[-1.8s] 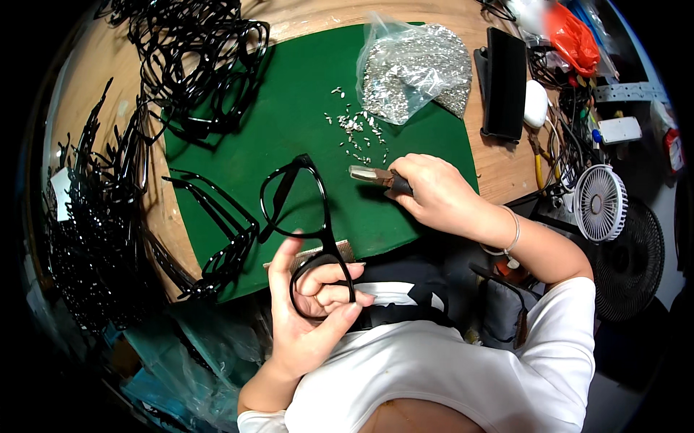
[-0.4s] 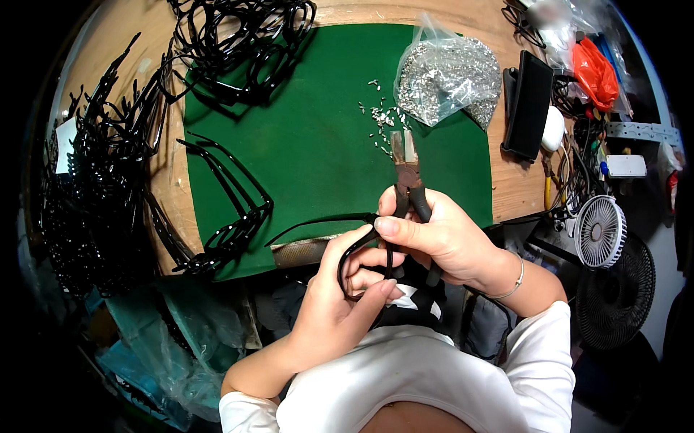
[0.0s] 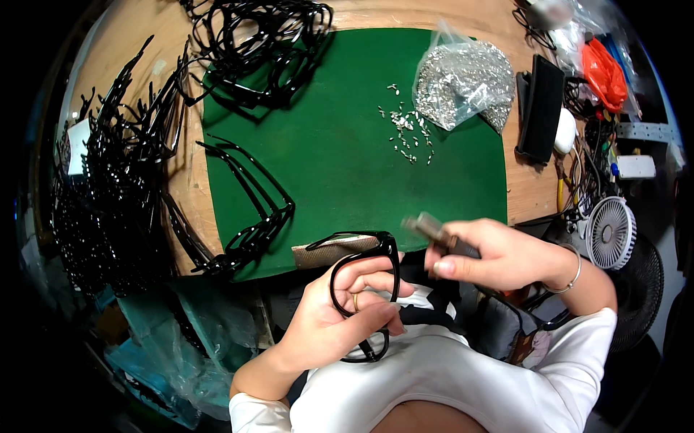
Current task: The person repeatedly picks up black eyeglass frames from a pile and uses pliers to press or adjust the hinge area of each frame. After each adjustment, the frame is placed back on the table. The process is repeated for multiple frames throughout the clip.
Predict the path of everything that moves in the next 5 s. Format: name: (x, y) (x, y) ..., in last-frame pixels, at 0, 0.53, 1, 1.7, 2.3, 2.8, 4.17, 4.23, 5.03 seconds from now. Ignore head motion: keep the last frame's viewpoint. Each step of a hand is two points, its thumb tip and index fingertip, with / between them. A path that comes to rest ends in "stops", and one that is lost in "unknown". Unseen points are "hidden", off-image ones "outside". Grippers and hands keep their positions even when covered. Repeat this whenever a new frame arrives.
flat-nose pliers with dark handles: (447, 238) (424, 250) (418, 210) (414, 201) (435, 205) (435, 174) (455, 195) (468, 204) (437, 250)
black eyeglass frame: (385, 301) (393, 302) (397, 300) (248, 222) (258, 230) (269, 237) stops
black eyeglass frame: hidden hidden hidden hidden (260, 41) (338, 96) (401, 149) (391, 152) (384, 162)
left hand: (383, 308)/(387, 255) (393, 302)/(395, 253) (396, 304)/(392, 248) (278, 222)/(252, 195) (269, 72)/(268, 65) (256, 100)/(282, 125) (427, 264)/(363, 160) (424, 269)/(353, 160) (408, 270)/(351, 166)
right hand: (434, 268)/(433, 262) (420, 273)/(441, 252) (414, 227)/(421, 206) (408, 224)/(416, 207) (434, 221)/(432, 196) (441, 193)/(437, 166) (441, 249)/(431, 239) (445, 255)/(437, 241) (446, 281)/(450, 265)

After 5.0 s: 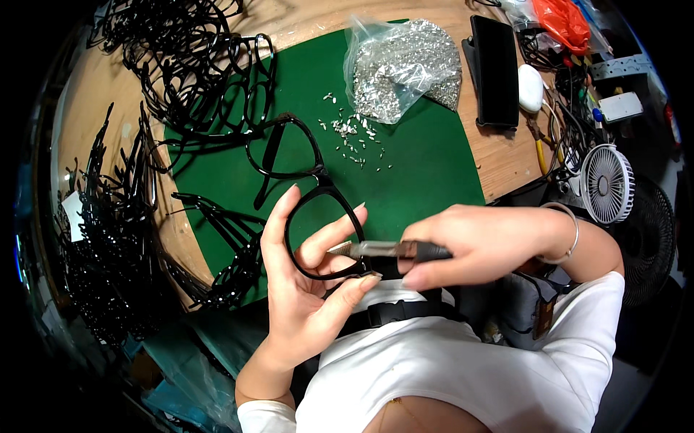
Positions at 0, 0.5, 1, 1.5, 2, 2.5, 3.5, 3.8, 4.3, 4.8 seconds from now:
flat-nose pliers with dark handles: (401, 250) (397, 158) (395, 182) (389, 178) (406, 213) (401, 256) (369, 209) (405, 252) (388, 258) (390, 205)
black eyeglass frame: (321, 179) (356, 239) (366, 284) (380, 272) (362, 308) (365, 312) (368, 303) (355, 315) (360, 315) (373, 312)
left hand: (368, 277)/(291, 189) (377, 304)/(323, 241) (361, 284)/(352, 264) (386, 276)/(357, 225) (364, 312)/(354, 252) (364, 316)/(361, 262) (372, 307)/(366, 255) (356, 320)/(358, 271) (361, 313)/(360, 271) (383, 315)/(373, 256)
right hand: (411, 282)/(422, 262) (401, 178)/(407, 164) (389, 206)/(396, 193) (363, 217)/(372, 224) (393, 258)/(398, 251) (403, 287)/(416, 267) (353, 249)/(365, 248) (402, 282)/(410, 267) (388, 277)/(412, 253) (388, 222)/(395, 203)

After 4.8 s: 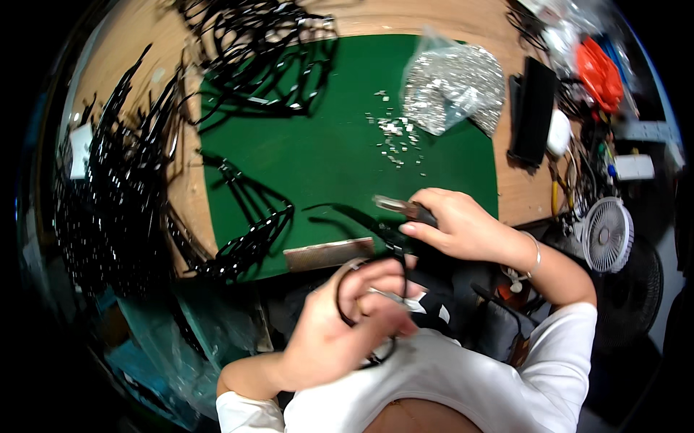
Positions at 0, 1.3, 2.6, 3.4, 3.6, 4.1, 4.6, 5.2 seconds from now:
flat-nose pliers with dark handles: (414, 211) (415, 189) (395, 206) (411, 168) (423, 212) (402, 196) (390, 279) (402, 247)
nested stack of black eyeglass frames: (245, 225) (65, 277) hidden hidden hidden hidden hidden hidden
black eyeglass frame: hidden hidden (280, 118) (302, 186) (305, 176) (333, 163) (309, 184) (309, 182)
left hand: (401, 312)/(401, 254) (113, 319)/(98, 305) (163, 106)/(207, 83) (358, 270)/(273, 191) (373, 253)/(283, 190) (384, 258)/(312, 172) (352, 294)/(277, 192) (347, 278)/(284, 190)
right hand: (411, 226)/(418, 210) (404, 214)/(416, 204) (416, 211)/(408, 176) (420, 184)/(422, 170) (391, 241)/(399, 225) (375, 238)/(380, 243) (383, 311)/(392, 291) (397, 281)/(409, 265)

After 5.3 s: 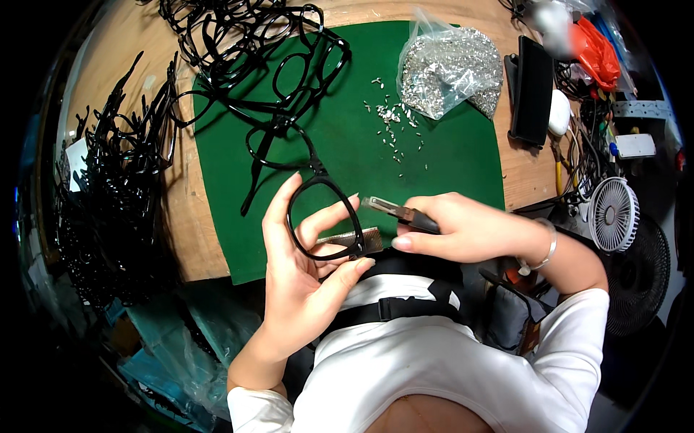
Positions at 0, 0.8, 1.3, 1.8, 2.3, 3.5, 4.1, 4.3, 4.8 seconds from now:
flat-nose pliers with dark handles: (406, 214) (412, 181) (395, 169) (411, 201) (398, 246) (412, 197) (427, 160) (416, 162) (456, 194)
black eyeglass frame: (317, 169) (345, 261) (375, 260) (350, 298) (359, 300) (238, 228) stops
black eyeglass frame: (303, 56) (303, 56) (303, 56) (303, 56) (303, 56) (301, 54) (202, 93) (341, 169) (345, 146)
left hand: (363, 261)/(292, 179) (344, 266)/(350, 263) (388, 261)/(362, 214) (358, 304)/(353, 243) (364, 306)/(365, 254) (282, 111)/(269, 93) (190, 257)/(183, 139) (379, 270)/(282, 183) (410, 228)/(326, 166)
right hand: (400, 246)/(414, 232) (414, 200)/(413, 186) (370, 206)/(377, 213) (401, 249)/(405, 243) (399, 272)/(415, 252) (409, 221)/(414, 202) (434, 172)/(431, 157) (429, 170)/(429, 157) (415, 220)/(421, 210)

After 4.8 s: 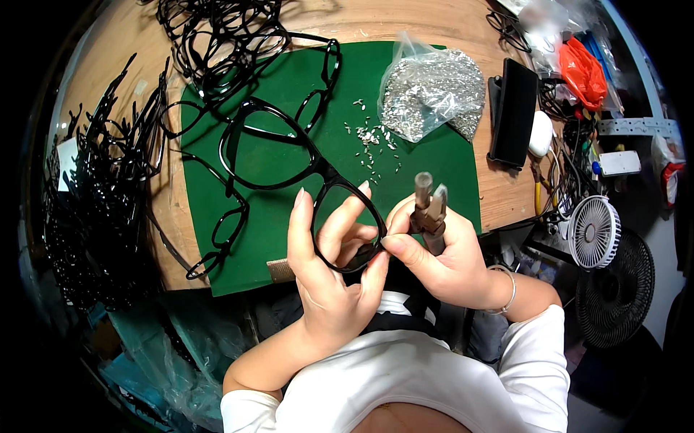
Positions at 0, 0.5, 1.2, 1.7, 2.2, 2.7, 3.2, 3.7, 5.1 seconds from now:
flat-nose pliers with dark handles: (429, 219) (407, 204) (408, 189) (386, 173) (409, 184) (413, 196) (419, 214) (406, 223) (385, 276)
black eyeglass frame: (323, 171) (337, 169) (252, 176) (290, 188) (319, 171) (349, 162) (345, 170) (334, 175) (365, 186)
left hand: (384, 249)/(304, 191) (380, 262)/(312, 177) (329, 272)/(231, 185) (352, 290)/(249, 202) (375, 254)/(302, 189) (389, 252)/(323, 172) (386, 266)/(318, 179) (385, 284)/(302, 181) (364, 287)/(304, 191)
right hand: (388, 243)/(394, 233) (377, 252)/(382, 248) (407, 204)/(404, 180) (394, 192)/(393, 176) (384, 205)/(391, 194) (389, 232)/(395, 241) (385, 251)/(392, 251) (380, 262)/(381, 265) (391, 307)/(408, 282)

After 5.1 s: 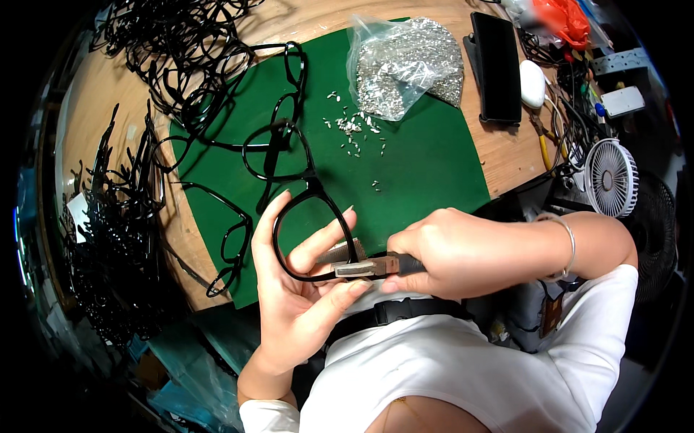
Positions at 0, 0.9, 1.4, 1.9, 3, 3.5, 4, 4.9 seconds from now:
flat-nose pliers with dark handles: (386, 265) (374, 186) (382, 187) (395, 212) (388, 220) (382, 213) (406, 178) (417, 174)
black eyeglass frame: (312, 184) (346, 282) (355, 266) (347, 304) (348, 308) (221, 245) (205, 262) (205, 262)
black eyeglass frame: (296, 92) (296, 92) (296, 92) (296, 92) (296, 92) (296, 92) (299, 58) (316, 165)
left hand: (360, 281)/(283, 197) (348, 294)/(348, 292) (379, 271)/(346, 227) (357, 310)/(343, 251) (355, 312)/(347, 260) (244, 230)/(219, 211) (246, 106)/(268, 96) (377, 258)/(277, 184)
right hand: (394, 296)/(413, 267) (390, 192)/(390, 180) (352, 228)/(360, 225) (387, 259)/(390, 250) (391, 250)/(397, 227) (381, 236)/(385, 216) (412, 196)/(411, 183) (390, 213)/(396, 202)

